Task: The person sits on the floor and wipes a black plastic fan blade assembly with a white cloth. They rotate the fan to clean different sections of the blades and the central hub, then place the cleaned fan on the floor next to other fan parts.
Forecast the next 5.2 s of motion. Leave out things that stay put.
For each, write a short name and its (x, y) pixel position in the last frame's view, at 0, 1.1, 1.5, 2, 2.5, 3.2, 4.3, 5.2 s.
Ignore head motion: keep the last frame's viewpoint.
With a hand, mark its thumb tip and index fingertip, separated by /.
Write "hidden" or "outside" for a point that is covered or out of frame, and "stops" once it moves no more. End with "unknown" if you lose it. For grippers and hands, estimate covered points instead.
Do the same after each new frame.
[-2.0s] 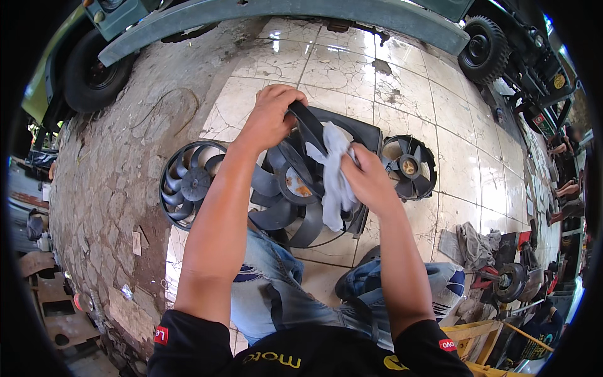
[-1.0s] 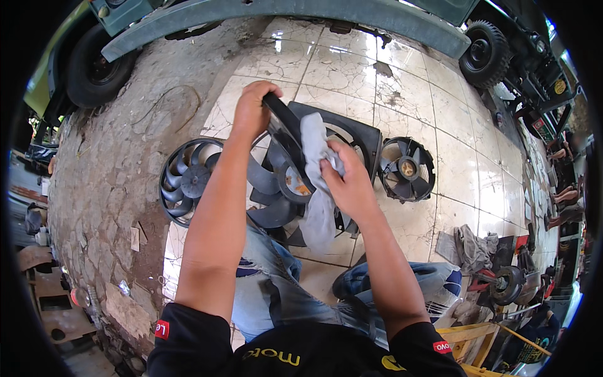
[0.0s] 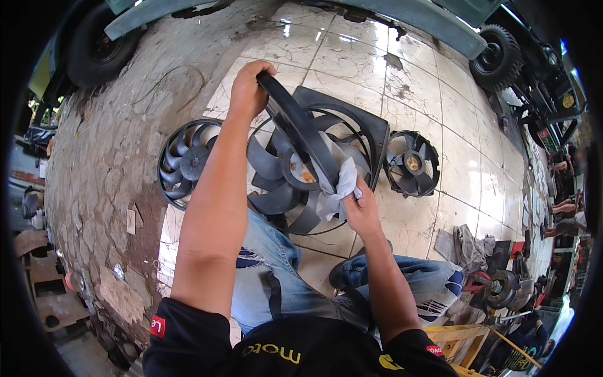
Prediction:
black plastic ring fan blade: (300, 132) (299, 119) (288, 122) (308, 111) (308, 130) (305, 131) (307, 132) (298, 133)
white wiping cloth: (339, 187) (320, 147) (326, 152) (317, 151) (323, 154) (359, 132) (349, 132) (319, 124)
left hand: (266, 83)/(273, 69) (287, 64)/(289, 52) (250, 70)/(250, 61) (277, 76)/(269, 55) (302, 69)/(295, 96) (291, 59)/(284, 91) (311, 82)/(307, 92) (310, 94)/(309, 102)
right hand: (342, 186)/(342, 178) (318, 139)/(329, 127) (325, 178)/(331, 163) (317, 158)/(320, 142) (345, 129)/(342, 119) (367, 135)/(361, 115) (360, 138)/(369, 119) (346, 99)/(352, 95)

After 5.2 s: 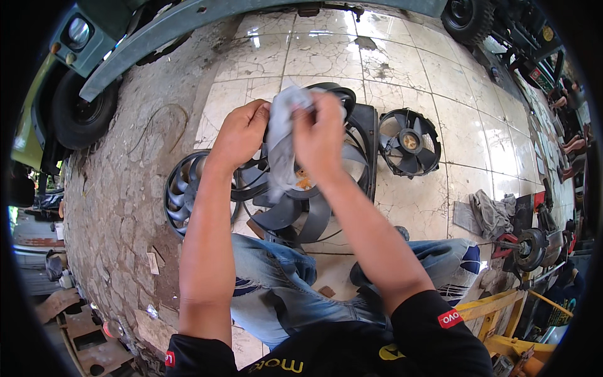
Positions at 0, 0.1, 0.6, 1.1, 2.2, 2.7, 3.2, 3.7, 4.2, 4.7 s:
black plastic ring fan blade: (269, 151) (273, 140) (279, 144) (284, 139) (300, 151) (305, 156) (300, 157) (285, 151) (276, 151) (278, 149)
white wiping cloth: (285, 137) (305, 139) (312, 117) (359, 125) (360, 118) (366, 126) (360, 123) (327, 127) (321, 131) (306, 142)
left hand: (267, 109)/(271, 116) (269, 108)/(272, 117) (265, 105)/(268, 116) (259, 102)/(262, 108) (276, 107)/(275, 96) (290, 114)/(292, 101) (275, 118)/(275, 103) (268, 114)/(266, 102) (276, 114)/(275, 103) (278, 114)/(279, 102)
right hand: (304, 103)/(310, 96) (343, 90)/(341, 89) (327, 89)/(330, 91) (385, 109)/(383, 103) (340, 109)/(345, 95) (324, 133)/(321, 107) (325, 123)/(327, 104) (300, 142)/(295, 128) (298, 146)/(287, 132) (313, 143)/(304, 132)

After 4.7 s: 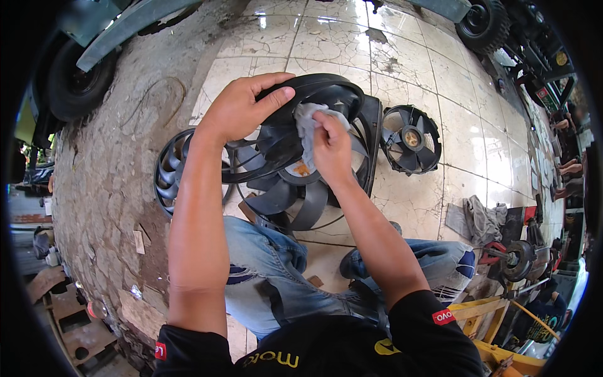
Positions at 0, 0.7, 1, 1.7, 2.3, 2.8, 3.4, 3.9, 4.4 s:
black plastic ring fan blade: (285, 132) (281, 130) (283, 130) (281, 128) (282, 128) (273, 133) (261, 140) (262, 138) (267, 132)
white wiping cloth: (313, 127) (313, 137) (315, 128) (317, 135) (323, 134) (295, 85) (305, 94) (294, 102) (295, 117)
left hand: (291, 95)/(291, 82) (284, 92)/(284, 80) (284, 93)/(284, 83) (284, 91)/(285, 81) (283, 87)/(283, 78) (256, 73)/(266, 67) (257, 74)/(268, 66) stops
right hand: (320, 130)/(312, 117) (327, 145)/(313, 119) (308, 140)/(292, 117) (332, 108)/(330, 97) (318, 126)/(317, 121) (293, 84)/(296, 78) (276, 101)/(267, 90) (278, 109)/(274, 97) (292, 141)/(277, 125)

